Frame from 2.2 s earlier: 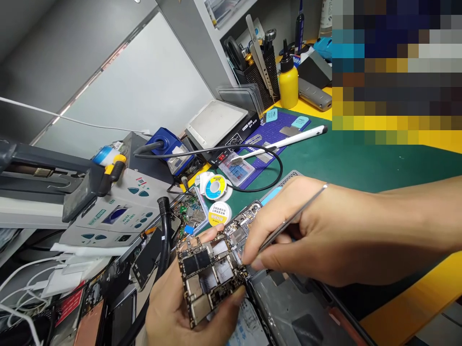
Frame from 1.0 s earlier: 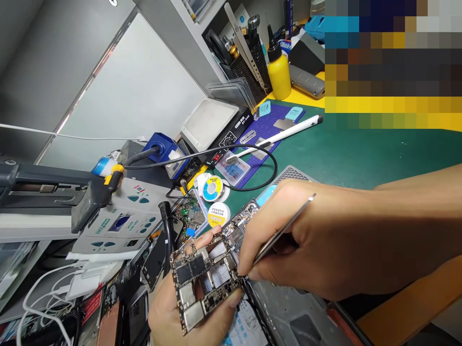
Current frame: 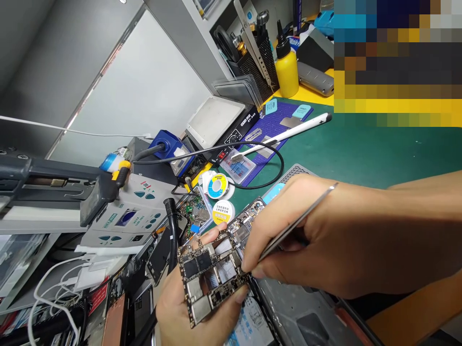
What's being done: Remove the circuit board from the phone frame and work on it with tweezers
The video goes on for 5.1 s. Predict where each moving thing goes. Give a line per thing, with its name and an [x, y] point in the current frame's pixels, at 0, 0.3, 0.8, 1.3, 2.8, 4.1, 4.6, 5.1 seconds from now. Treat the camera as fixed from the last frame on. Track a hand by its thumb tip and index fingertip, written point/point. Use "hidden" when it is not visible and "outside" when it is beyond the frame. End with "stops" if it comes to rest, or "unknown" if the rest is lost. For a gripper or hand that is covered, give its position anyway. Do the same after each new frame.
right hand: [260, 261]/[249, 279] [264, 265]/[249, 290] [261, 268]/[247, 287] [260, 267]/[247, 289] [260, 265]/[253, 282] [263, 262]/[257, 286] [260, 264]/[254, 284] [263, 265]/[264, 298]

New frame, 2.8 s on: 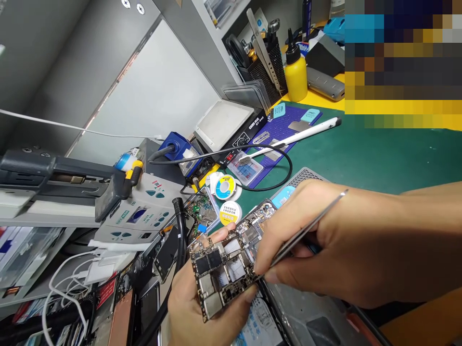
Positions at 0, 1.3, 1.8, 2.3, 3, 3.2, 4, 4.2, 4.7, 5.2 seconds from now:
metal tweezers: [305, 232] [306, 230] [307, 231] [308, 228] [310, 231] [310, 231] [311, 232] [309, 231] [311, 237] [330, 243]
right hand: [270, 265]/[263, 281] [272, 262]/[267, 285] [269, 264]/[264, 283] [272, 265]/[275, 296] [266, 265]/[263, 285] [265, 267]/[263, 283] [268, 266]/[262, 287] [270, 267]/[260, 285] [269, 276]/[259, 290] [265, 275]/[253, 297]

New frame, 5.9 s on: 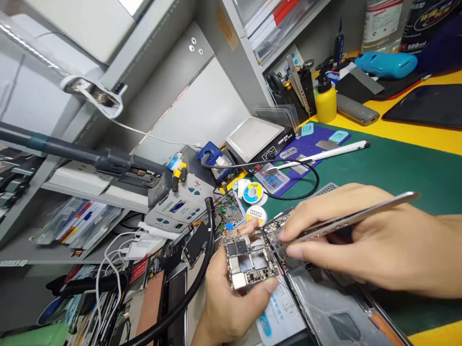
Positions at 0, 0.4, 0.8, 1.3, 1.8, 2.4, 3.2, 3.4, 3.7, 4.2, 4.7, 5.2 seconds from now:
phone circuit board: [250, 258] [246, 268] [225, 292] [207, 276] [228, 284] [241, 271] [267, 294] [270, 297] [274, 303] [262, 299] [241, 268] [258, 313]
metal tweezers: [343, 222] [347, 210] [291, 254] [265, 236] [288, 240] [293, 234] [299, 233] [289, 227] [287, 224] [285, 218] [290, 224] [288, 236]
left hand: [269, 275]/[251, 230] [267, 287]/[243, 234] [264, 308]/[230, 234] [226, 290]/[176, 248] [227, 296]/[189, 282] [244, 284]/[231, 269] [256, 303]/[226, 267] [250, 314]/[226, 270] [245, 327]/[228, 267] [247, 317]/[216, 280] [253, 294]/[194, 288] [243, 324]/[205, 288]
right hand: [289, 250]/[280, 249] [280, 221]/[272, 219] [231, 304]/[251, 280] [216, 269]/[236, 251] [237, 259]/[255, 255] [237, 253]/[252, 249] [234, 253]/[249, 249] [240, 258]/[250, 255] [244, 259]/[251, 260] [240, 243]/[243, 243] [243, 255]/[244, 242] [253, 269]/[249, 264]

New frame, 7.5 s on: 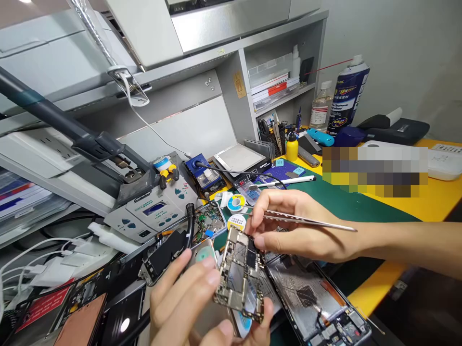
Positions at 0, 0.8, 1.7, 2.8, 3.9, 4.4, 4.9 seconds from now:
phone circuit board: [242, 274] [236, 248] [235, 250] [235, 251] [239, 245] [214, 227] [238, 248]
metal tweezers: [303, 221] [286, 201] [285, 204] [291, 207] [292, 212] [290, 206] [291, 218]
right hand: [257, 251]/[260, 232] [252, 231]/[252, 215] [250, 230]/[251, 221] [252, 236]/[250, 220] [249, 234]/[258, 220] [247, 209]/[253, 209] [247, 234]/[250, 242]

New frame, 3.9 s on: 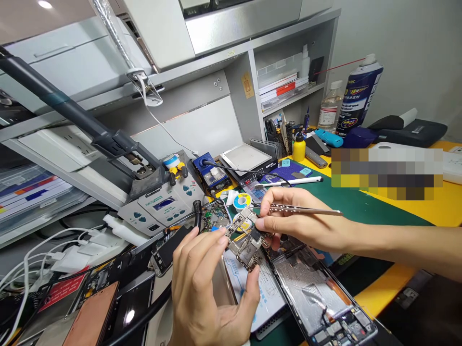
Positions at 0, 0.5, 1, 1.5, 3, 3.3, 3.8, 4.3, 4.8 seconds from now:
phone circuit board: [246, 240] [222, 222] [246, 243] [226, 229] [226, 226] [228, 226] [247, 234] stops
metal tweezers: [300, 210] [297, 204] [299, 215] [293, 197] [285, 192] [287, 190] [283, 193] [285, 197] [282, 200]
left hand: [244, 264]/[229, 240] [200, 233]/[220, 235] [225, 240]/[252, 260] [210, 238]/[231, 248] [208, 235]/[232, 241] [211, 235]/[231, 241] [242, 261]/[227, 230] [242, 261]/[228, 228] [240, 258]/[227, 228]
right hand: [256, 230]/[265, 217] [254, 206]/[260, 206] [256, 229]/[258, 238] [258, 217]/[261, 213] [252, 199]/[254, 200] [252, 203]/[256, 206] [259, 216]/[253, 204] [261, 221]/[252, 205] [260, 223]/[250, 205]

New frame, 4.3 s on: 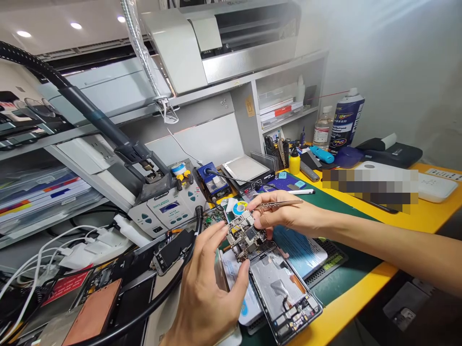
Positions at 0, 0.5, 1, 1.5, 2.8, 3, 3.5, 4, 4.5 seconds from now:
phone circuit board: [245, 236] [244, 233] [244, 236] [244, 237] [246, 248] [243, 224] [252, 210] [253, 204] [255, 203]
metal tweezers: [276, 205] [274, 207] [273, 211] [275, 212] [271, 221] [272, 208] [274, 195] [278, 192] [281, 189]
opened phone frame: [277, 284] [277, 284] [277, 284] [277, 284] [277, 284] [277, 284] [274, 278] [272, 276] [243, 258]
left hand: [238, 260]/[228, 229] [236, 257]/[227, 228] [239, 262]/[229, 233] [240, 262]/[231, 236] [254, 261]/[238, 232] [234, 249]/[226, 230] [237, 236]/[233, 235] [238, 233]/[231, 222] [211, 225]/[210, 218]
right hand: [256, 224]/[249, 211] [255, 226]/[247, 211] [255, 233]/[247, 216] [255, 234]/[248, 217] [252, 251]/[238, 223] [254, 230]/[242, 211] [254, 208]/[248, 202] [255, 203]/[249, 197] [257, 200]/[251, 196]

